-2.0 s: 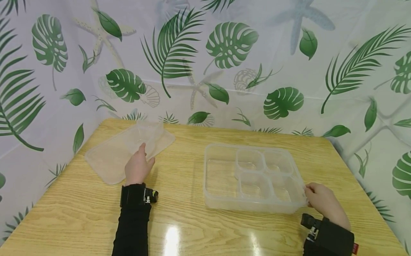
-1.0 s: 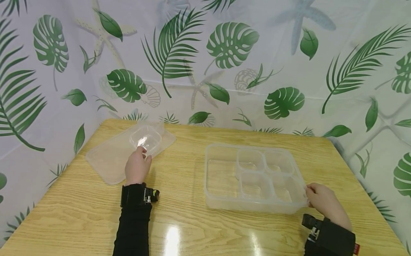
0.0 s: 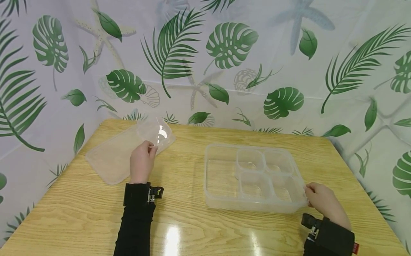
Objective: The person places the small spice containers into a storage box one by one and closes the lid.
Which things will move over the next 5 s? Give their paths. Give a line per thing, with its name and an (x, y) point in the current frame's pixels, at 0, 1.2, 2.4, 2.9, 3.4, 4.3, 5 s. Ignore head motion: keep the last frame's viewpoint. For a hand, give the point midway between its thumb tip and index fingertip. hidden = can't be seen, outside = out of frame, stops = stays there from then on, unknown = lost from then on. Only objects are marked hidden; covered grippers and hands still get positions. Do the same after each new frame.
small clear plastic spice container: (155, 135) (224, 152) (223, 174) (221, 173) (221, 172) (221, 168) (220, 160)
left hand: (167, 145) (221, 164) (223, 173) (222, 176) (227, 178) (228, 184) (228, 182)

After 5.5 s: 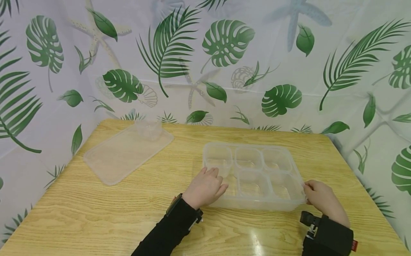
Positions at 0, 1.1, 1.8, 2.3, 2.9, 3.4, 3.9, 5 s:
small clear plastic spice container: (148, 128) (148, 128) (148, 128) (148, 128) (148, 127) (152, 131) (158, 130) (217, 151)
left hand: (228, 179) (172, 133) (165, 140) (166, 145) (166, 133) (166, 137) (172, 135) (214, 163)

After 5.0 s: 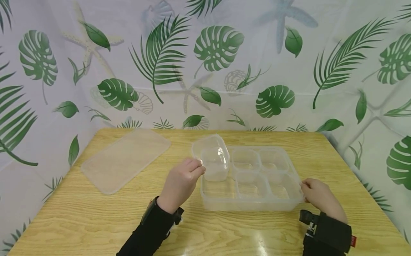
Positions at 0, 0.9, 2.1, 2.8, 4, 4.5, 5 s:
small clear plastic spice container: (211, 154) (222, 176) (219, 186) stops
left hand: (210, 166) (218, 183) (217, 190) (217, 196) (215, 193) (184, 166) (154, 164)

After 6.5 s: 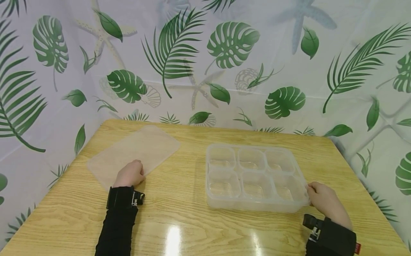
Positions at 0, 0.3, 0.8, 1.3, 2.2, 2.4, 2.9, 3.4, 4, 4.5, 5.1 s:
translucent rectangular box lid: (134, 154) (134, 154) (138, 148) (153, 121) (178, 115) (182, 116) (180, 115) (181, 122) (212, 137) (244, 144) (253, 154)
left hand: (154, 172) (154, 167) (154, 153) (149, 141) (171, 143) (177, 147) (174, 156) (180, 155) (166, 144) (186, 144) (206, 156)
right hand: (303, 182) (303, 182) (303, 182) (303, 182) (290, 160) (277, 159) (243, 160) (234, 162) (269, 151) (300, 150) (303, 163)

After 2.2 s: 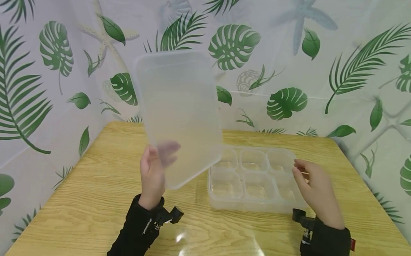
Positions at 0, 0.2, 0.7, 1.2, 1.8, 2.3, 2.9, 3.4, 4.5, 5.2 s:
translucent rectangular box lid: (180, 116) (183, 117) (180, 116) (182, 123) (213, 138) (246, 145) (255, 155) (261, 165) (260, 173) (260, 173)
left hand: (173, 144) (179, 148) (176, 157) (183, 156) (169, 145) (188, 145) (208, 157) (216, 166) (218, 179) (219, 174)
right hand: (292, 161) (279, 160) (245, 161) (236, 163) (271, 152) (302, 150) (306, 164) (309, 169) (305, 175) (306, 178)

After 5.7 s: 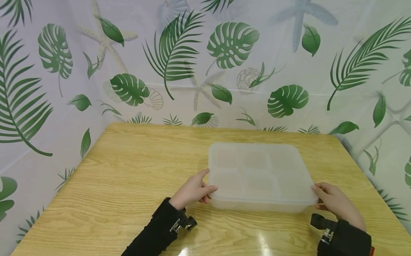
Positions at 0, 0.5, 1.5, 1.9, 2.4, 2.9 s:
left hand: (219, 174) (219, 173) (217, 149) (219, 150) (219, 150) (221, 155)
right hand: (309, 181) (309, 182) (283, 156) (287, 154) (287, 155) (292, 161)

